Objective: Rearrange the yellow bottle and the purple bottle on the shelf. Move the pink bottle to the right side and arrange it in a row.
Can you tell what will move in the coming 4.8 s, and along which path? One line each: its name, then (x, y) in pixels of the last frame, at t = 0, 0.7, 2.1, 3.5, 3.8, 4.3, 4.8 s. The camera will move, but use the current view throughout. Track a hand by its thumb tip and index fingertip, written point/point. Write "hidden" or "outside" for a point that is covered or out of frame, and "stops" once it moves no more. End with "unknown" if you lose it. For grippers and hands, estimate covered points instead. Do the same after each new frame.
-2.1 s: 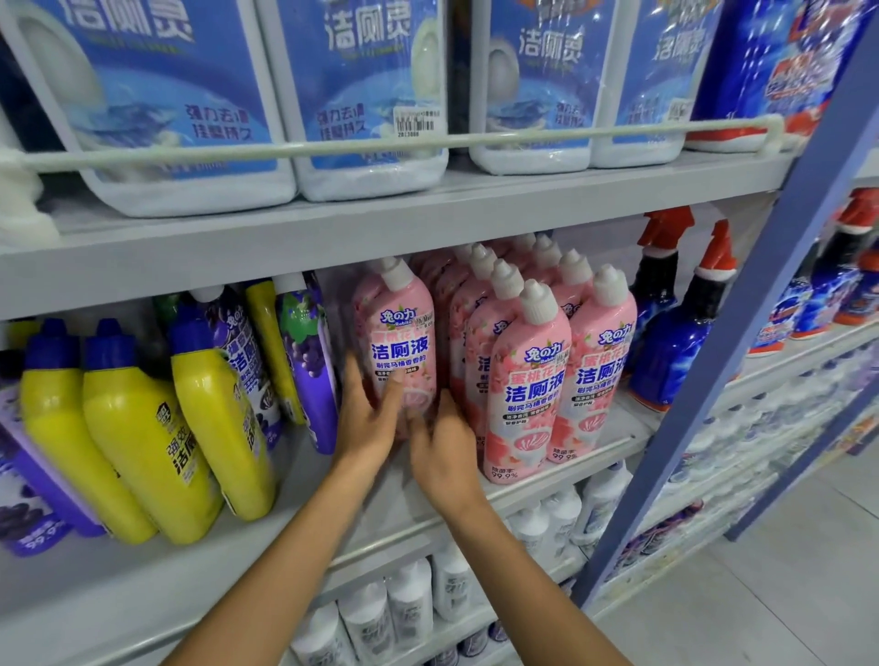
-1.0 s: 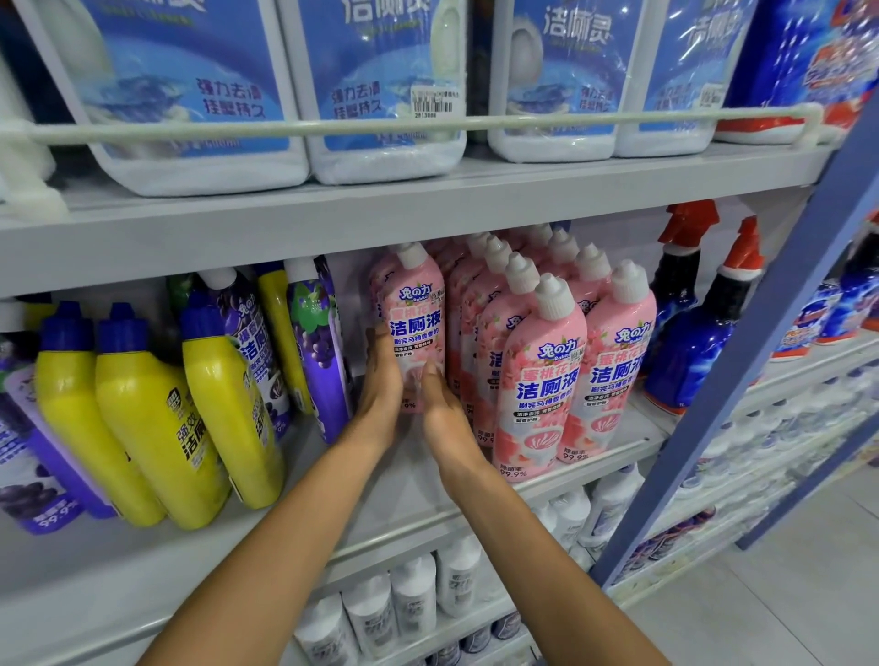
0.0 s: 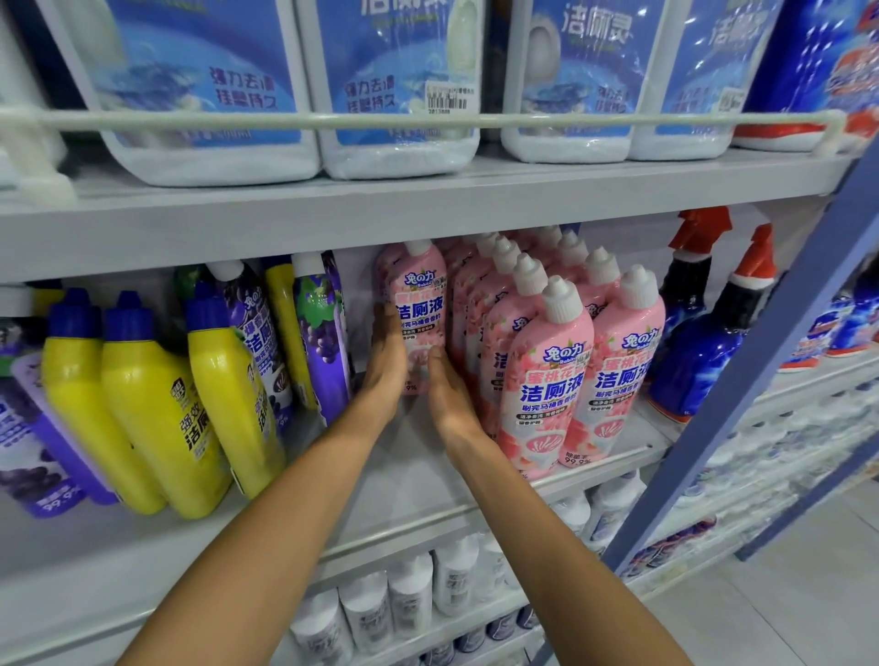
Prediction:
left hand: (383, 301)/(409, 317) (382, 372)/(378, 355) outside outside outside outside outside
right hand: (435, 347)/(421, 345) (432, 379)/(418, 379) outside outside outside outside outside

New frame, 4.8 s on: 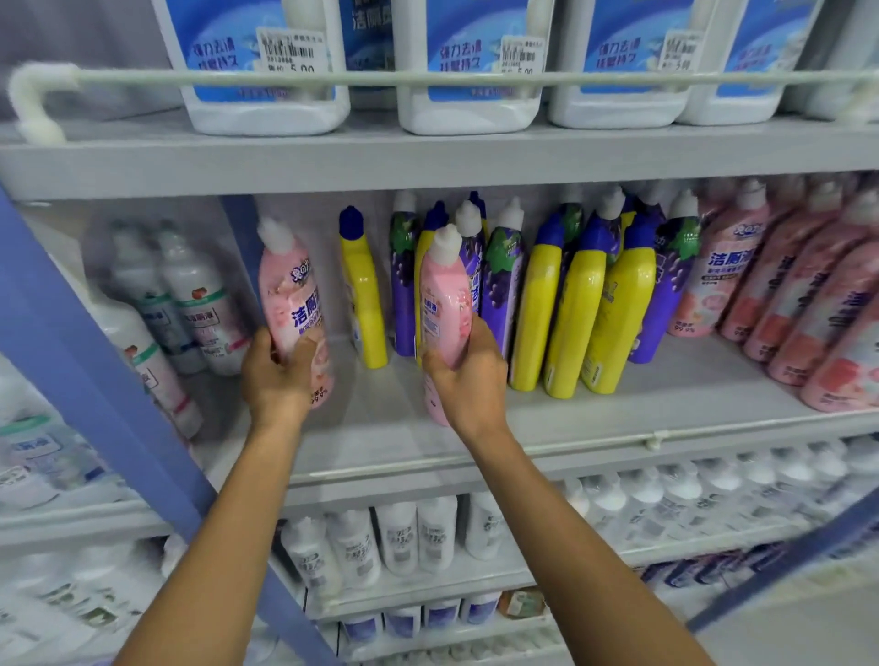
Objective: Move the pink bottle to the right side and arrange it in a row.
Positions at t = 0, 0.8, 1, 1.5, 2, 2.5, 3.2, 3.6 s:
pink bottle with white cap: (445, 323) (747, 301) (776, 317) (803, 313) (803, 317) (773, 293) (757, 291) (755, 290)
pink bottle with white cap: (294, 313) (690, 321) (747, 321) (796, 287) (767, 272) (765, 257) (750, 226) (750, 226)
left hand: (313, 337)/(301, 334) (621, 374)/(592, 351) (670, 380)/(661, 355) (763, 319)/(723, 307) (740, 302)/(717, 296) (748, 262)/(731, 286) (762, 295)/(753, 274) (752, 305)/(742, 269)
right hand: (426, 344)/(454, 325) (734, 318)/(752, 312) (763, 327)/(789, 321) (789, 326)/(816, 317) (793, 338)/(819, 316) (758, 316)/(807, 298) (748, 337)/(763, 327) (754, 346)/(758, 341)

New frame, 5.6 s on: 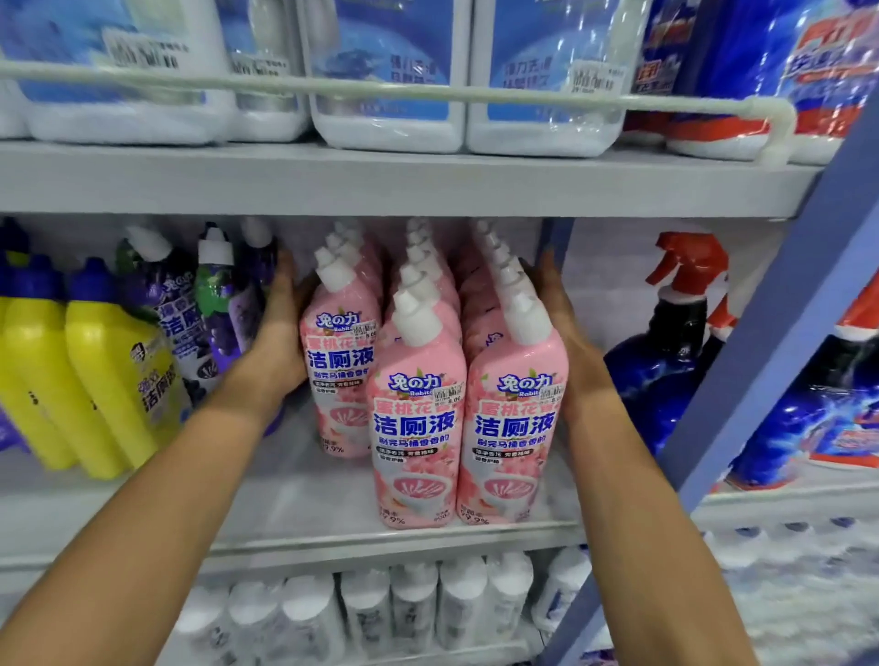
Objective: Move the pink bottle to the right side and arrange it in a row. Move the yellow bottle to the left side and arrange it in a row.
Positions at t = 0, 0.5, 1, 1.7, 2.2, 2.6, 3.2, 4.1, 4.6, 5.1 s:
yellow bottle with blue cap: (11, 378) (11, 378) (11, 378) (11, 378) (11, 378) (11, 378) (6, 372) outside outside outside
yellow bottle with blue cap: (121, 371) (121, 371) (121, 371) (121, 371) (121, 371) (121, 371) (119, 372) outside outside outside

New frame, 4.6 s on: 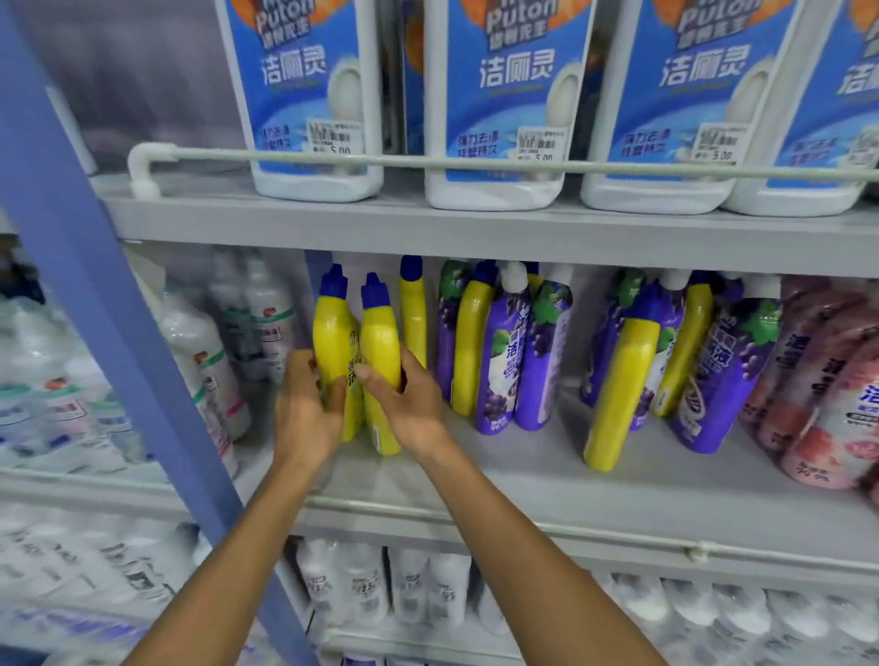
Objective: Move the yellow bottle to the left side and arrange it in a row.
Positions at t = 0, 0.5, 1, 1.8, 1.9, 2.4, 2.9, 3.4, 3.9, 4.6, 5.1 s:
yellow bottle with blue cap: (413, 313) (413, 313) (408, 325) (389, 323) stops
yellow bottle with blue cap: (335, 357) (325, 339) (327, 332) (325, 322) (324, 321) (325, 320) (323, 319) (319, 313) (319, 293) stops
yellow bottle with blue cap: (621, 384) (621, 384) (621, 384) (621, 384) (621, 384) (621, 384) (599, 392) (354, 360) (342, 344) (343, 354) (342, 352)
yellow bottle with blue cap: (380, 365) (360, 347) (356, 338) (362, 308) stops
left hand: (340, 380)/(323, 367) (374, 378)/(323, 342) (377, 367)/(328, 340) (330, 342)/(318, 327) (332, 340)/(320, 327) (335, 343)/(325, 332) (336, 340)/(326, 326) (320, 338)/(329, 335) (315, 346)/(337, 355) (342, 347)/(343, 343) (347, 355)/(349, 347)
right hand: (360, 369)/(372, 349) (361, 327)/(372, 315) (392, 323)/(414, 329) (376, 338)/(397, 342) (376, 340)/(396, 343) (467, 328)/(477, 308) (572, 373)/(591, 370) (323, 357)/(355, 343) (324, 361)/(349, 353) (702, 287)/(694, 284) (704, 288)/(700, 286)

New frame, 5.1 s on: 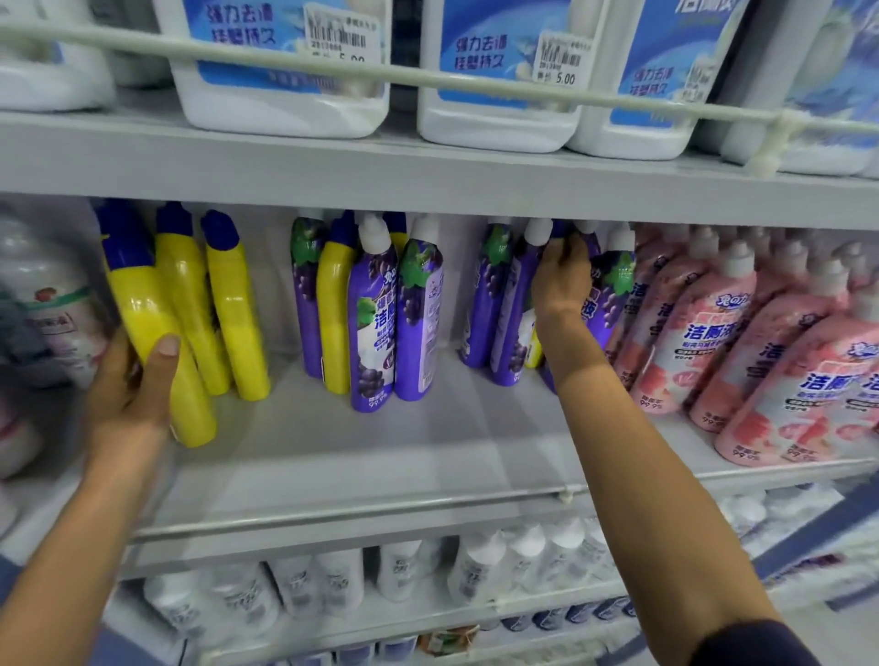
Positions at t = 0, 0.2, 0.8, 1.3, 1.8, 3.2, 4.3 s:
yellow bottle with blue cap: (544, 309) (544, 300) (545, 294) (541, 345) (252, 346) (206, 335) (206, 335)
purple grape-print bottle: (371, 319) (371, 319) (371, 319) (371, 319) (371, 319) (371, 319) (529, 340)
purple grape-print bottle: (418, 310) (418, 310) (418, 310) (418, 310) (418, 310) (418, 310) (574, 346)
left hand: (166, 344)/(173, 332) (166, 339)/(171, 331) (167, 341)/(168, 318) (166, 341)/(162, 315) (167, 343)/(156, 314) (318, 292)/(275, 231) (548, 346)/(527, 338)
right hand: (564, 242)/(561, 241) (569, 246)/(563, 253) (542, 275)/(551, 286) (525, 339)/(544, 351) (216, 356)/(261, 357) (431, 255)/(467, 239) (570, 340)/(584, 313)

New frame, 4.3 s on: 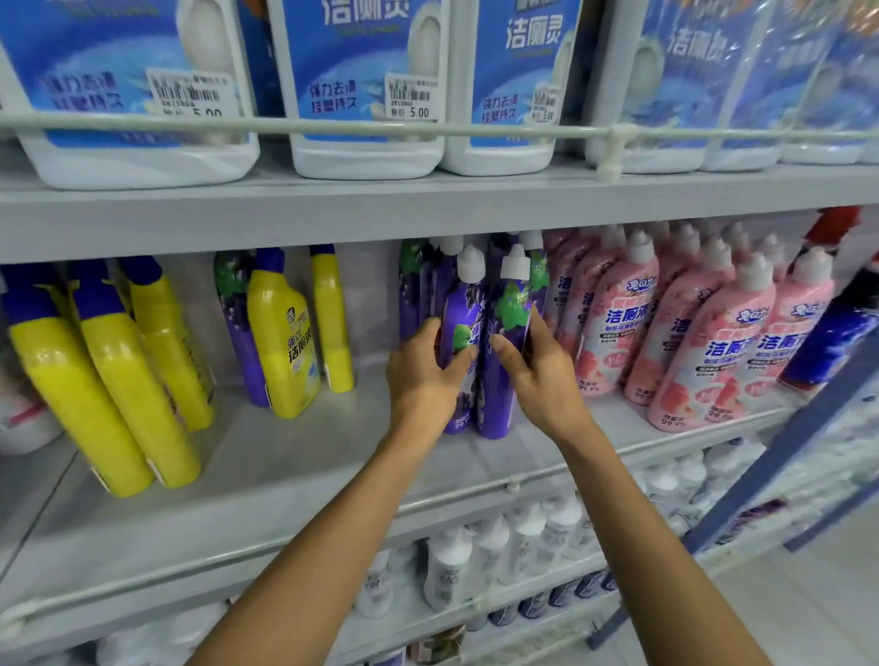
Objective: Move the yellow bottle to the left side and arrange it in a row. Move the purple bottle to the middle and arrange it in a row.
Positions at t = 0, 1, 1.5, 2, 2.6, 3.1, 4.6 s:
yellow bottle with blue cap: (282, 336) (282, 336) (291, 331) (209, 408) (48, 457) stops
yellow bottle with blue cap: (331, 319) (331, 319) (332, 319) (273, 395) (135, 426) (141, 425) (126, 436)
purple grape-print bottle: (461, 343) (464, 336) (464, 336) (464, 336) (464, 336) (464, 336) (445, 350)
left hand: (478, 347)/(459, 341) (267, 316)/(249, 292) (300, 329)/(276, 332) (218, 423)/(188, 428) (67, 465)/(23, 460) (69, 457)/(74, 450) (462, 351)/(449, 349)
right hand: (497, 338)/(508, 311) (344, 256)/(352, 240) (310, 289)/(321, 289) (242, 375)/(256, 351) (84, 433)/(130, 393) (92, 444)/(130, 414) (497, 351)/(500, 325)

